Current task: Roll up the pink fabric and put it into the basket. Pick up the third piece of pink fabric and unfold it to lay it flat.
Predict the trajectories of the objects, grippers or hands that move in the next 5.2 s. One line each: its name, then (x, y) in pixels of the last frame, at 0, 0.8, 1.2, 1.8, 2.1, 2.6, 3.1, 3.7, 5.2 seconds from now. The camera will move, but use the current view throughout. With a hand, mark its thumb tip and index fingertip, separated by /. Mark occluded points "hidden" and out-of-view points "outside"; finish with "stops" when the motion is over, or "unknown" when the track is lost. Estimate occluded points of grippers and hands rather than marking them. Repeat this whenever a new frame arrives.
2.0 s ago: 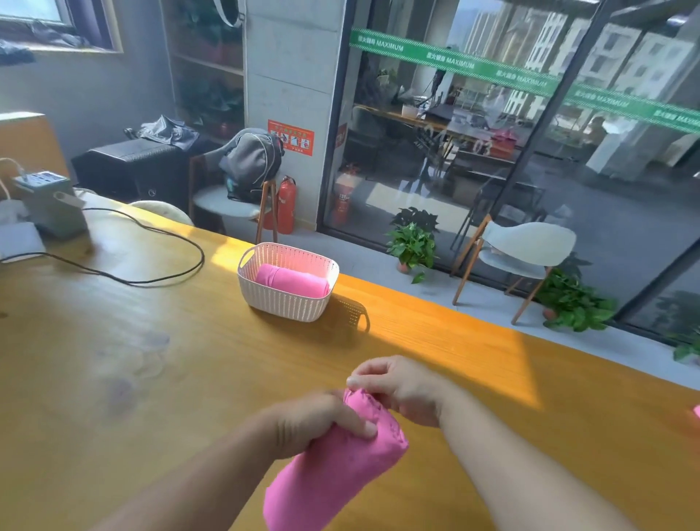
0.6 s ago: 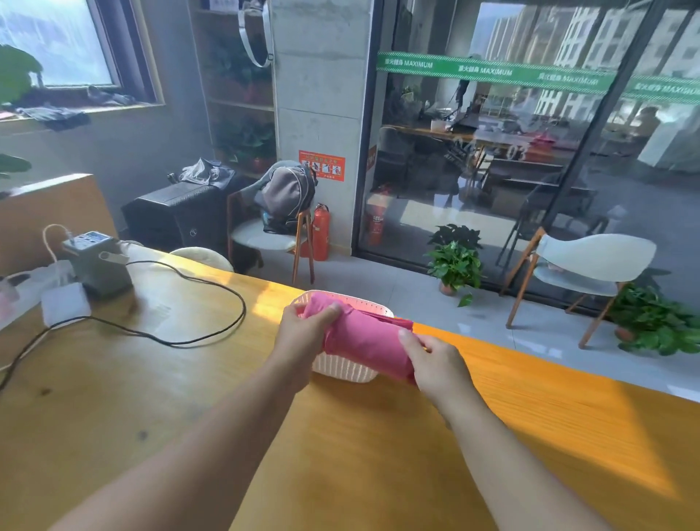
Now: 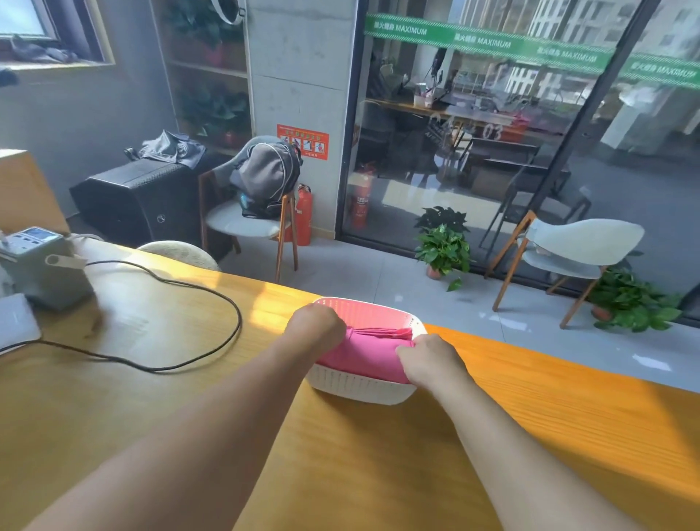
left hand: (327, 316)/(324, 322) (337, 339)/(332, 342) (345, 364)/(336, 353) (352, 359)/(337, 353) (372, 327)/(363, 337) outside unknown
right hand: (408, 351)/(411, 357) (387, 357)/(408, 359) (380, 370)/(380, 367) (387, 364)/(388, 367) (384, 345)/(393, 373) outside unknown

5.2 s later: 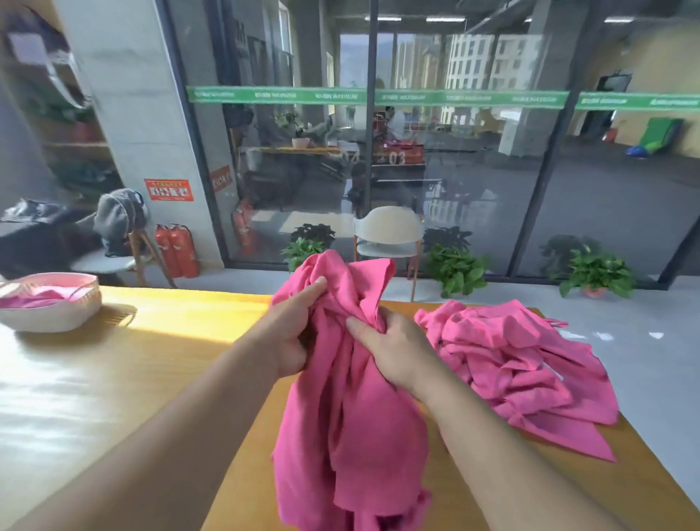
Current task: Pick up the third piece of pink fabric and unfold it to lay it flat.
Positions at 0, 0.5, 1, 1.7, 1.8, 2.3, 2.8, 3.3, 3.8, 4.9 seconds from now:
large pink fabric with snap button: (348, 389) outside (25, 390) (133, 368) (130, 369) (133, 378) (125, 367) (129, 378) (73, 390) (146, 352)
left hand: (333, 279)/(351, 301) outside/(7, 334) outside (132, 368)/(132, 345) (134, 371)/(138, 347) (121, 334)/(115, 339) (108, 316)/(85, 304) (93, 383)/(94, 383) (35, 407)/(16, 418) (129, 352)/(139, 337)
right hand: (345, 318)/(347, 315) (66, 314)/(83, 322) (155, 271)/(165, 277) (210, 328)/(222, 312) (189, 339)/(197, 321) (180, 340)/(193, 334) (183, 326)/(195, 317) (150, 410)/(163, 382) (207, 318)/(205, 313) (156, 341)/(170, 336)

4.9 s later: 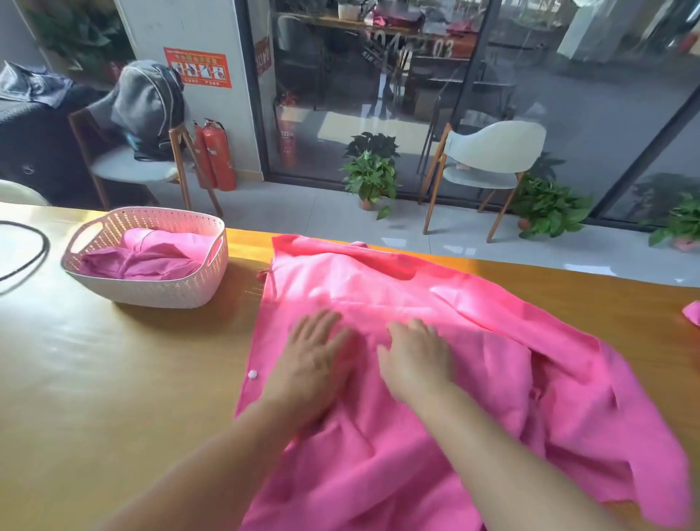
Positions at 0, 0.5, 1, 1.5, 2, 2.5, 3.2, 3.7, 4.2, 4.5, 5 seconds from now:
large pink fabric with snap button: (437, 394) (443, 409) (391, 380) (352, 360) (361, 370) (357, 375) (337, 350) (339, 346) (349, 346) (356, 348) (381, 359)
left hand: (347, 360)/(349, 333) (314, 340)/(293, 295) (319, 361)/(319, 363) (293, 304)/(288, 301) (308, 322)/(316, 318) (296, 335)/(305, 336) (275, 261)/(276, 252) (277, 247)/(267, 248) (261, 242)/(256, 228) (241, 240)/(240, 240) (245, 245)/(248, 241)
right hand: (383, 344)/(388, 331) (401, 376)/(405, 378) (317, 285)/(339, 289) (343, 292)/(336, 284) (313, 305)/(307, 303) (295, 331)/(294, 316) (280, 253)/(271, 259) (286, 245)/(270, 248) (339, 278)/(342, 278) (388, 238)/(388, 234) (374, 334)/(386, 333)

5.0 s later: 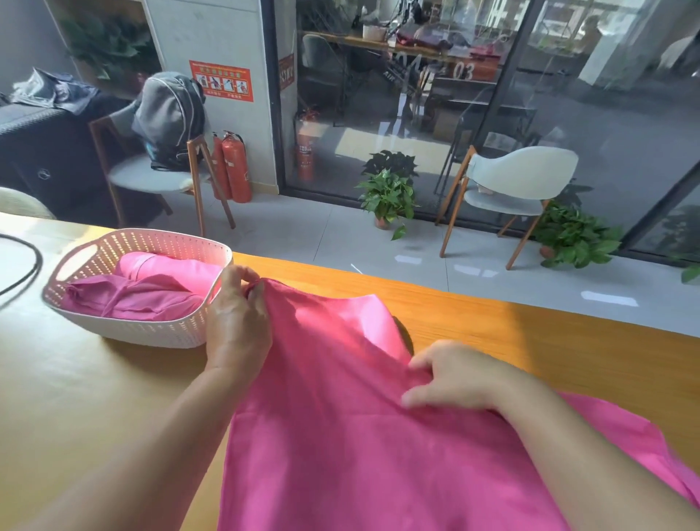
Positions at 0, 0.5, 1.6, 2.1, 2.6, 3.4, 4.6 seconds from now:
large pink fabric with snap button: (410, 438) (409, 445) (456, 481) outside outside outside outside
left hand: (254, 283)/(258, 279) (275, 295)/(280, 300) (316, 327)/(303, 292) outside outside outside outside
right hand: (400, 401)/(414, 398) (413, 385)/(418, 394) (414, 404)/(418, 391) (265, 530)/(294, 520) (259, 472)/(248, 501) outside outside

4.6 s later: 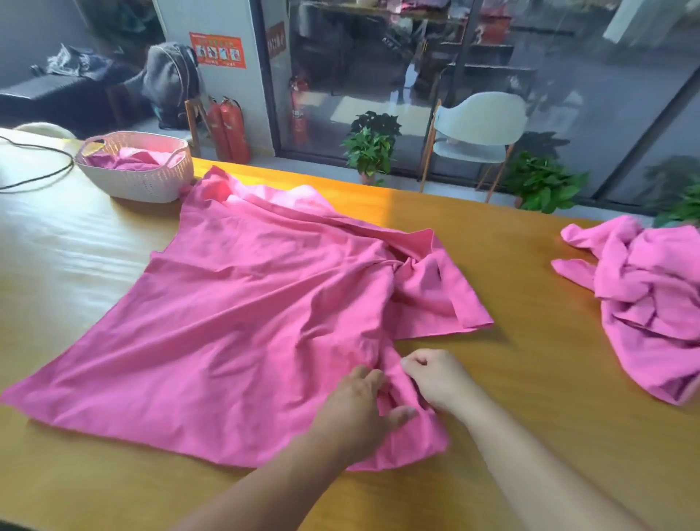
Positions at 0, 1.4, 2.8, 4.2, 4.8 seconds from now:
large pink fabric with snap button: (279, 323) (291, 312) (323, 268) (348, 268) (354, 269)
left hand: (415, 408)/(388, 384) (420, 399)/(424, 405) (358, 242)/(354, 251) (344, 210)/(331, 194) (394, 227)/(392, 206)
right hand: (404, 361)/(407, 380) (452, 278)/(450, 269) (403, 224)/(401, 229) (502, 203)/(511, 211) (436, 236)/(453, 230)

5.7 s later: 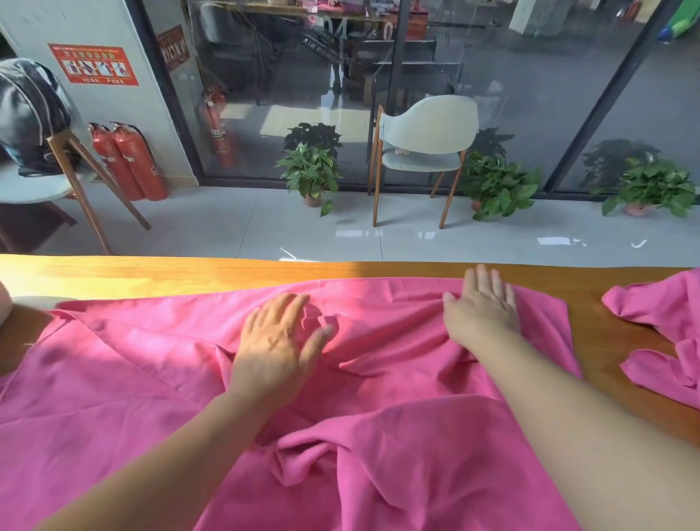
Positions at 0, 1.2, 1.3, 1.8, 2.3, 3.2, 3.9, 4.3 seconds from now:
large pink fabric with snap button: (323, 411) (324, 394) (323, 395) (331, 384) (303, 374) (252, 380) (246, 378) (253, 375)
left hand: (329, 329)/(308, 296) (242, 271)/(197, 272) (238, 277)/(185, 279) (173, 298)/(151, 302) (165, 272)/(145, 268) (98, 305)/(107, 290) (148, 311)/(153, 300) (122, 270)/(129, 276)
right hand: (448, 287)/(471, 262) (384, 314)/(407, 281) (385, 314)/(408, 282) (223, 305)/(222, 279) (205, 315)/(216, 287) (192, 319)/(212, 327) (238, 278)/(244, 281) (239, 285)/(253, 299)

